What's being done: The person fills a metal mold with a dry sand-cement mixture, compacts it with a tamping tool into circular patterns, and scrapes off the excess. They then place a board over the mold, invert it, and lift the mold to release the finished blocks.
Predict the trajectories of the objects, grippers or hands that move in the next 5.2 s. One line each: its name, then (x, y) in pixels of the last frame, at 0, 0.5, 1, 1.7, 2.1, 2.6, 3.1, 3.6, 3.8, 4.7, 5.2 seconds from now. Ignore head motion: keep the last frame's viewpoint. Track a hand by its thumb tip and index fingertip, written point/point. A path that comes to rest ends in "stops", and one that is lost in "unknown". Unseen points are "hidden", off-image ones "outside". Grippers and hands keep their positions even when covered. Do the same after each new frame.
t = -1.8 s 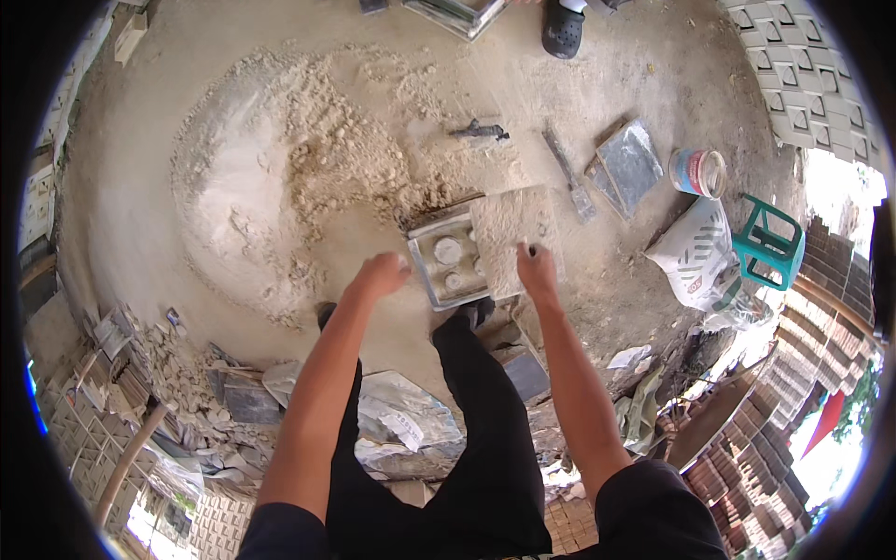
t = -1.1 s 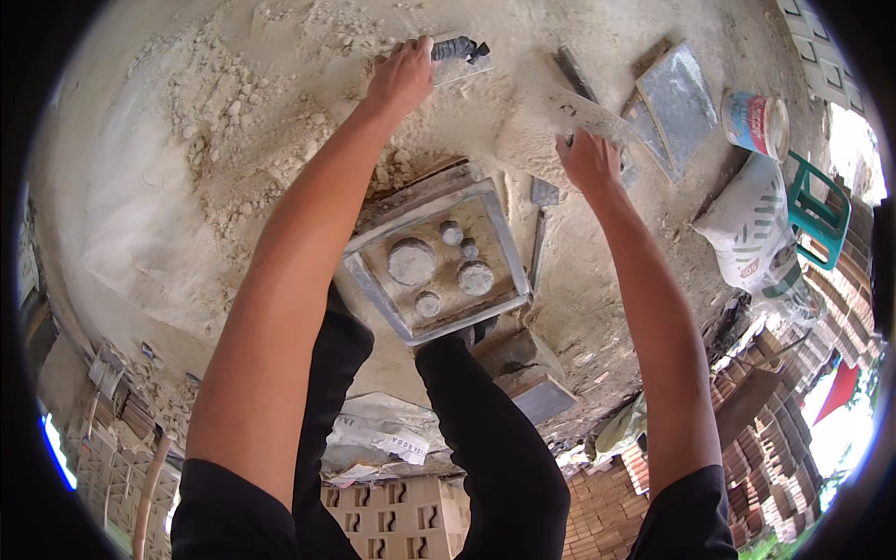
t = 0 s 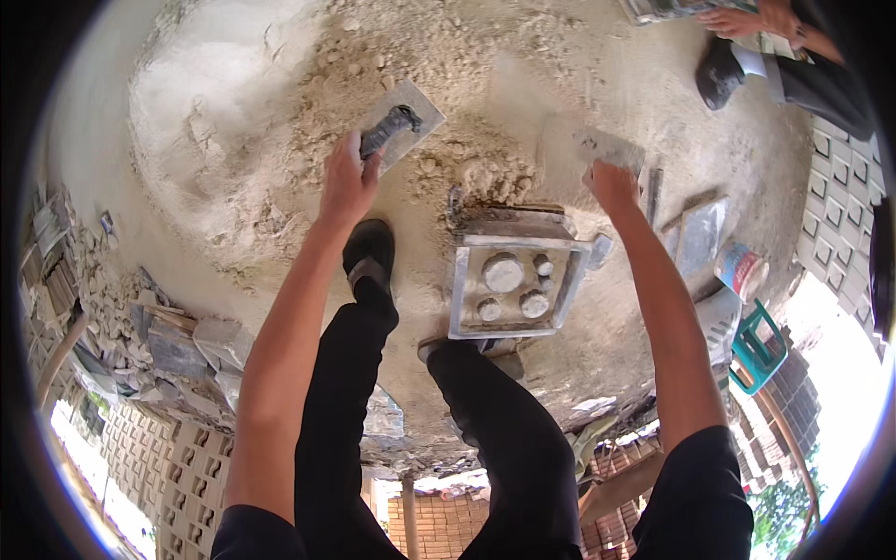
large square plastering float: (599, 157) (514, 156) (578, 163) (505, 160) (391, 321) (388, 197) (384, 251) (407, 199) (393, 198) (584, 272) (615, 298)
black-handled metal trowel: (393, 126) (362, 101) (334, 137) (292, 167) (282, 239) (292, 218) (263, 232) (297, 235) (285, 237) (555, 138) (591, 166)
left hand: (374, 145)/(363, 135) (355, 127)/(337, 123) (329, 161)/(315, 159) (291, 196)/(277, 193) (287, 266)/(272, 263) (291, 245)/(281, 242) (265, 262)/(253, 259) (295, 260)/(284, 257) (287, 262)/(278, 260) (544, 151)/(542, 124) (576, 177)/(581, 156)
right hand: (588, 171)/(593, 173) (493, 161)/(498, 172) (568, 165)/(573, 169) (492, 160)/(505, 163) (385, 324)/(400, 328) (381, 190)/(389, 206) (377, 251)/(390, 262) (395, 197)/(406, 211) (387, 182)/(399, 196) (573, 283)/(559, 300) (615, 302)/(598, 320)

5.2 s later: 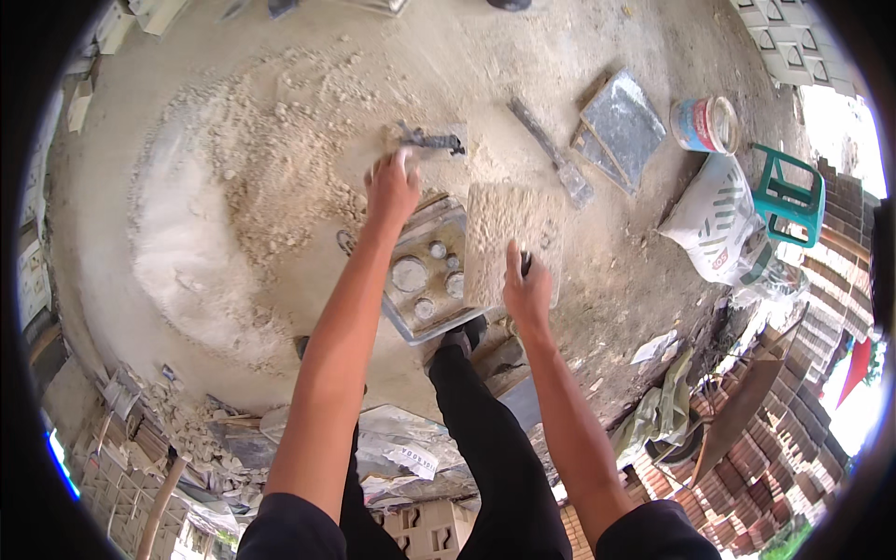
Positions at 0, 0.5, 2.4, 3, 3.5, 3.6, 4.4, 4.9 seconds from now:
large square plastering float: (512, 244) (441, 406) outside (362, 196) (355, 182) (356, 179) (373, 180) (436, 269)
left hand: (412, 172)/(405, 154) (385, 418)/(379, 397) outside (365, 261)/(342, 263) (372, 255)/(349, 256) (370, 255)/(348, 257) (353, 260)/(344, 250) (355, 278)/(357, 251)
right hand: (508, 248)/(513, 273) (470, 436)/(472, 448) outside/(661, 550) (358, 208)/(379, 192) (337, 188)/(355, 172) (339, 188)/(356, 171) (363, 188)/(375, 165) (426, 285)/(433, 253)

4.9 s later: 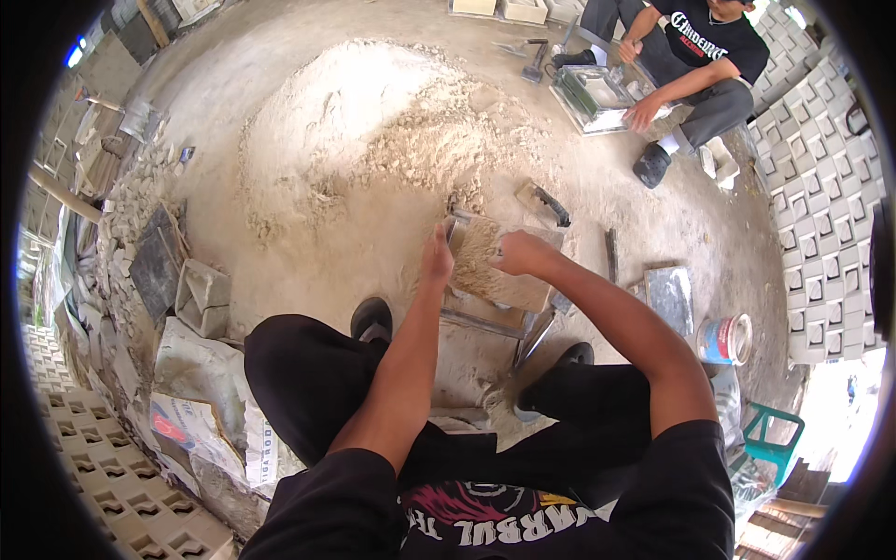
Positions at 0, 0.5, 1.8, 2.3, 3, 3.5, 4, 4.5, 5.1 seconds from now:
large square plastering float: (504, 265) (491, 269) (582, 251) (597, 245) (570, 259) (585, 258) (577, 268) stops
left hand: (434, 228)/(444, 224) (439, 253)/(445, 245) (447, 306)/(439, 277) (461, 260)/(450, 229) (436, 312)/(438, 294) (448, 316)/(444, 306) (451, 307)/(441, 277) (461, 273)/(449, 247) (460, 245)/(458, 225)
right hand: (488, 266)/(509, 255) (469, 265)/(485, 253) (574, 242)/(585, 236) (591, 238)/(601, 233) (559, 251)/(574, 244) (574, 251)/(588, 244) (568, 260)/(582, 254) (570, 265)/(584, 259) (565, 268)/(578, 263)

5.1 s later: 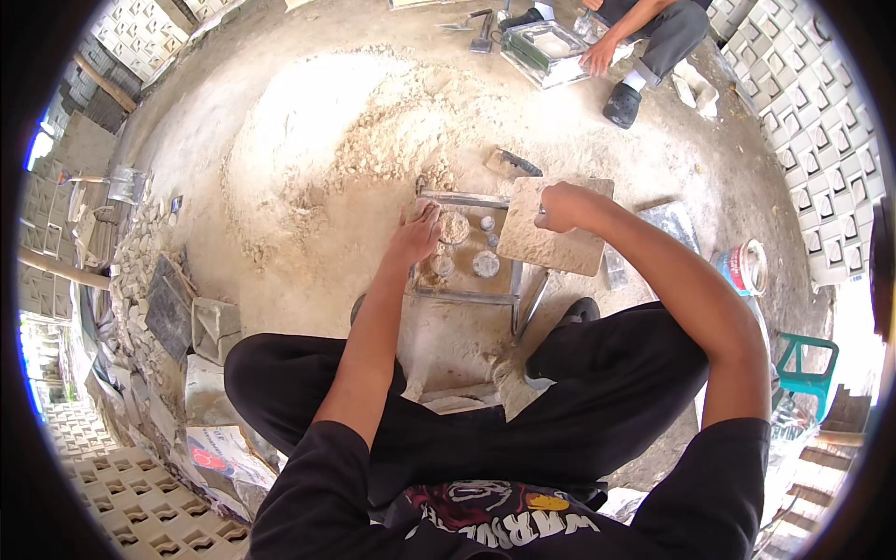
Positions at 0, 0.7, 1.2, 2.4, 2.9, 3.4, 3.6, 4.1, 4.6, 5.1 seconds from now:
large square plastering float: (554, 225) (540, 223) (561, 228) (475, 166) (456, 163) (470, 166) (485, 199) (471, 251) (476, 234) (491, 227)
left hand: (439, 224)/(434, 205) (435, 261)/(410, 237) (483, 244)/(467, 213) (431, 200)/(417, 190) (427, 201)/(413, 196) (430, 199)/(416, 197) (426, 195)/(417, 195) (417, 193)/(427, 193) (433, 183)/(449, 192) (443, 189)/(452, 195)
right hand: (541, 223)/(555, 216) (527, 223)/(538, 217) (548, 227)/(560, 219) (462, 154)/(476, 154) (454, 155)/(471, 157) (471, 153)/(490, 162) (482, 183)/(501, 200) (475, 233)/(478, 256) (481, 208)/(478, 219) (493, 199)/(494, 214)

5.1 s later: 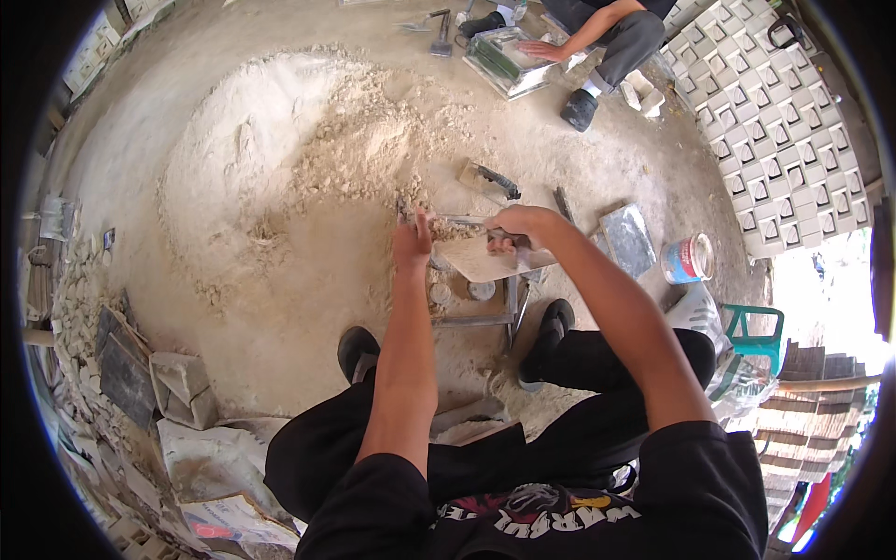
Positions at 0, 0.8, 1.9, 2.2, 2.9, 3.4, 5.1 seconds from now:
large square plastering float: (487, 252) (645, 220) (659, 232) (650, 233) (647, 239) (639, 241) (636, 248)
left hand: (424, 212)/(429, 215) (443, 241)/(420, 227) (454, 238)/(428, 225) (491, 248)/(475, 237) (470, 268)/(475, 258) (476, 262)/(476, 258) (482, 246)/(467, 221)
right hand: (488, 224)/(489, 239) (663, 186)/(658, 215) (666, 199)/(666, 224) (657, 204)/(660, 228) (651, 207)/(656, 234) (644, 210)/(651, 236) (635, 218)/(649, 248)

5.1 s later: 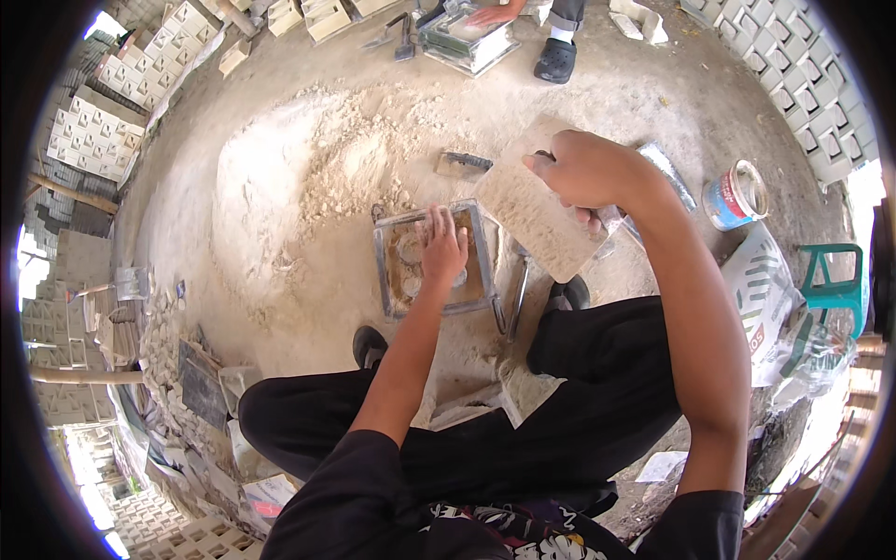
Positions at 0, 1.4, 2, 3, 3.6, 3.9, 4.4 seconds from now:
large square plastering float: (549, 199) (534, 216) (510, 211) (406, 172) (421, 161) (430, 155) (515, 233)
left hand: (462, 231)/(442, 210) (448, 242)/(433, 223) (401, 237)/(387, 223) (392, 230)/(376, 225) (391, 229)/(378, 225) (391, 228)/(381, 226) (416, 235)/(403, 217)
right hand: (532, 162)/(574, 195) (516, 177)/(561, 206) (502, 181)/(535, 195) (399, 160)/(419, 159) (409, 159)/(425, 157) (432, 148)/(450, 147) (515, 235)/(536, 227)

